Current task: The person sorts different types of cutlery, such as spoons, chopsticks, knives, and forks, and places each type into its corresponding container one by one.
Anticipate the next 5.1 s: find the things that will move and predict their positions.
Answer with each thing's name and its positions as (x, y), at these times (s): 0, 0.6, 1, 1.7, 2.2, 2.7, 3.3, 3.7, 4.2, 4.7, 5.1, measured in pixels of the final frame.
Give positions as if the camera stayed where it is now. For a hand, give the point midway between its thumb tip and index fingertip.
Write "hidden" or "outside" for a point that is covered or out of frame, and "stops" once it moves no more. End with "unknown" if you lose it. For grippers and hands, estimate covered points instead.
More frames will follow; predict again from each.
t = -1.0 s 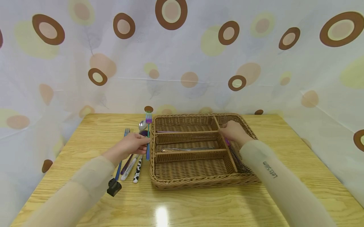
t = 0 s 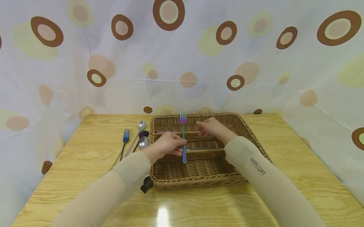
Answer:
iridescent rainbow fork: (184, 138) (194, 142) (215, 136) (236, 147) (233, 151) (230, 150) stops
blue fork: (122, 152) (122, 152) (122, 152) (122, 152) (122, 152) (121, 153) (121, 148) (125, 136) (143, 135) (156, 136) (170, 136)
left hand: (190, 142) (199, 147) (178, 140) (131, 154) (126, 165) (127, 165) (130, 157) (137, 147) (152, 145) (164, 145) (178, 146)
right hand: (200, 126) (197, 133) (215, 128) (235, 139) (234, 145) (234, 139) (232, 139) (229, 137) (225, 132) (216, 130) (208, 129)

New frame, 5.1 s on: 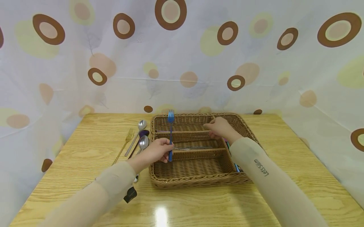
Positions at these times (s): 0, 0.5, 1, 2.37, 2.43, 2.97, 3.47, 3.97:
blue fork: (171, 135) (184, 136) (200, 137) (239, 146) (238, 146) (235, 150) stops
gold fork: (120, 153) (120, 153) (120, 153) (120, 153) (120, 153) (122, 151) (123, 152) (126, 148)
left hand: (178, 146) (191, 147) (207, 148) (131, 148) (129, 151) (121, 160) (125, 159) (133, 155)
right hand: (208, 128) (204, 128) (202, 128) (238, 139) (237, 140) (237, 148) (235, 147) (234, 140)

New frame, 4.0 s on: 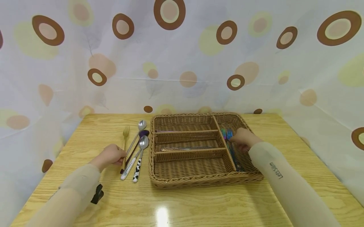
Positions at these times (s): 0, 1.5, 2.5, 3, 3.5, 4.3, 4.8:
gold fork: (125, 148) (165, 134) (196, 136) (202, 136) (221, 135) (242, 147) (240, 150)
left hand: (133, 155) (171, 142) (202, 143) (196, 140) (164, 132) (143, 151) (143, 162)
right hand: (234, 140) (206, 127) (197, 126) (201, 127) (219, 127) (239, 141) (241, 146)

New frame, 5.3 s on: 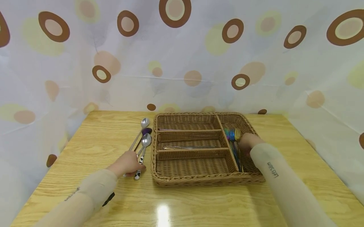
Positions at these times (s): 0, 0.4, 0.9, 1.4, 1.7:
spoon with cow-print handle: (142, 156) (143, 156) (142, 155) (143, 137) (145, 131)
left hand: (147, 168) (146, 168) (145, 168) (143, 156) (142, 149)
right hand: (242, 147) (242, 143) (241, 142) (240, 135) (233, 130)

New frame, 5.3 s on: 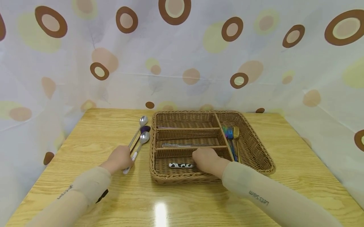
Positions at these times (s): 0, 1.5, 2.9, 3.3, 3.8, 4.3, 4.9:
spoon with white handle: (135, 153) (160, 131) (193, 145) (194, 153) (194, 164) (193, 167) (193, 167)
dark purple spoon: (134, 147) (134, 147) (134, 147) (134, 147) (128, 145) (129, 145) (127, 141)
left hand: (137, 161) (153, 140) (181, 147) (145, 144) (133, 155) (134, 155) (134, 146)
right hand: (202, 160) (195, 134) (198, 148) (201, 155) (202, 161) (204, 162) (205, 158)

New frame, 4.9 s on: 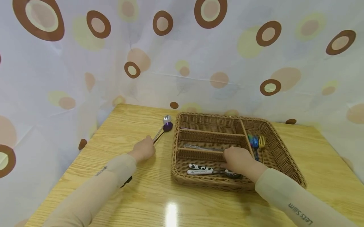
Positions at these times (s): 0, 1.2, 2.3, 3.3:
dark purple spoon: (155, 140) (166, 126) (212, 142) (215, 160)
left hand: (157, 144) (167, 133) (199, 144) (172, 142)
right hand: (227, 165) (225, 151) (219, 144) (224, 164)

